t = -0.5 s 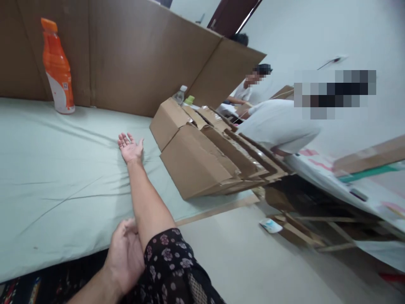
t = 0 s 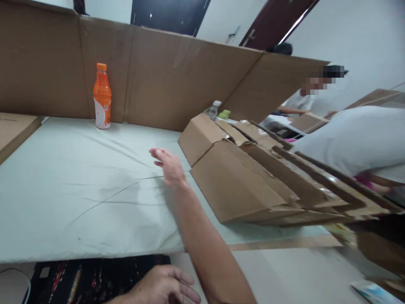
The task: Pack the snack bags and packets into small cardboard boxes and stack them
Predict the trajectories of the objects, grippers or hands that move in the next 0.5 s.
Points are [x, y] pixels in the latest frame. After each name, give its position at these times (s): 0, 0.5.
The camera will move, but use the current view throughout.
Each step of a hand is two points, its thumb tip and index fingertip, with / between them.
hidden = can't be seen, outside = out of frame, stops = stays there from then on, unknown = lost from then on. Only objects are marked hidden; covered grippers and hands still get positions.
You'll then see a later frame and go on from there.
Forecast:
left hand: [178, 301]/[190, 284] [155, 259]/[166, 248]
right hand: [155, 147]/[152, 151] [237, 173]/[244, 180]

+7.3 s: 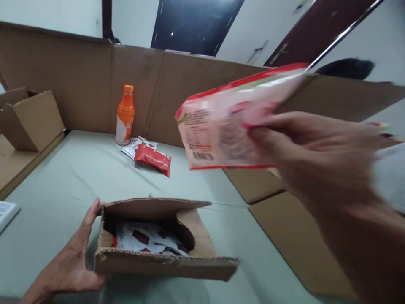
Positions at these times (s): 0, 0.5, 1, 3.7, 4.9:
small cardboard box: [158, 241] [147, 246] [148, 251] [59, 129] [59, 129]
large cardboard box: [297, 241] [297, 241] [297, 241] [276, 240] [166, 244]
pink snack packet: [231, 122] [134, 172] stops
white and brown packet: [149, 238] [149, 238] [133, 238] [152, 149] [152, 149]
left hand: [108, 259]/[92, 201] [106, 289]/[94, 216] [108, 287]/[88, 219] [148, 225]/[140, 174] [121, 279]/[109, 205]
right hand: [256, 126]/[245, 125] [164, 242]/[166, 252] [175, 256]/[144, 243] [262, 218]/[259, 224] [281, 156]/[263, 139]

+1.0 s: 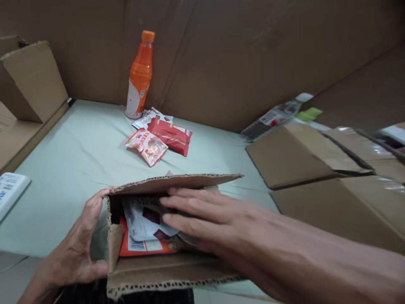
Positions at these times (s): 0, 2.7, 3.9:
small cardboard box: [168, 236] [56, 95] [56, 95]
large cardboard box: [342, 211] [341, 237] [190, 231]
white and brown packet: [147, 220] [173, 120] [173, 120]
left hand: [122, 264]/[99, 202] [163, 206]/[158, 150] [134, 256]/[120, 185]
right hand: [201, 244]/[164, 229] [310, 207]/[303, 213] [393, 127]/[361, 101]

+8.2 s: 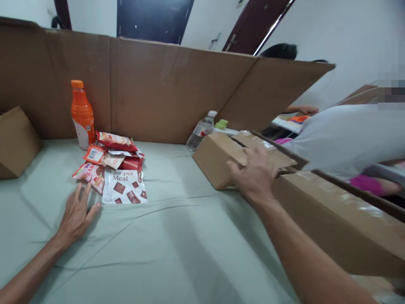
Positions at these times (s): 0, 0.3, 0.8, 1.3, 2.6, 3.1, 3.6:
small cardboard box: [223, 159] [221, 159] [209, 196] outside [94, 289] [94, 294] outside
white Super Meal pouch: hidden hidden hidden outside [182, 143] [117, 189] [125, 200]
left hand: [97, 202]/[90, 184] [97, 201]/[90, 183] [94, 205]/[86, 184] outside/[90, 233] outside/[33, 251] outside/[36, 250] outside/[34, 252]
right hand: [220, 161]/[225, 153] [222, 156]/[235, 154] [235, 197]/[232, 198] outside [206, 150]/[208, 155] [128, 196]/[127, 198] [104, 297]/outside

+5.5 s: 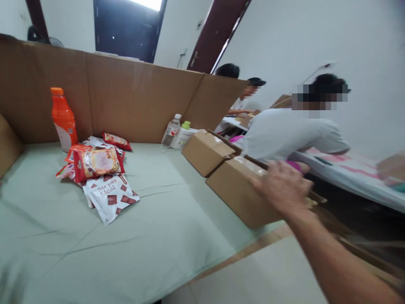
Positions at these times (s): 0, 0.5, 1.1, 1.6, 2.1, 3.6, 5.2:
large cardboard box: [247, 190] [214, 210] [105, 301] [112, 286] outside outside outside
small cardboard box: [208, 152] [208, 152] [208, 152] [208, 152] [208, 152] [208, 152] [218, 207]
clear and red snack bag: hidden hidden [106, 297] [115, 263] [140, 247] [138, 173] [130, 170]
right hand: [246, 174]/[253, 175] [223, 198]/[226, 199] outside/[131, 299] [140, 245]/[135, 248] [155, 197]/[158, 203] [150, 184]/[151, 174] [281, 244]/[268, 232]

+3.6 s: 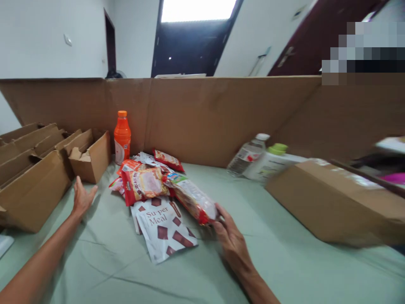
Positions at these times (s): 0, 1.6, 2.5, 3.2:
small cardboard box: [332, 203] outside outside outside
clear and red snack bag: [192, 198] [183, 193] stops
left hand: [92, 181]/[87, 176] [108, 210]/[93, 191] outside/[124, 251] outside/[110, 255]

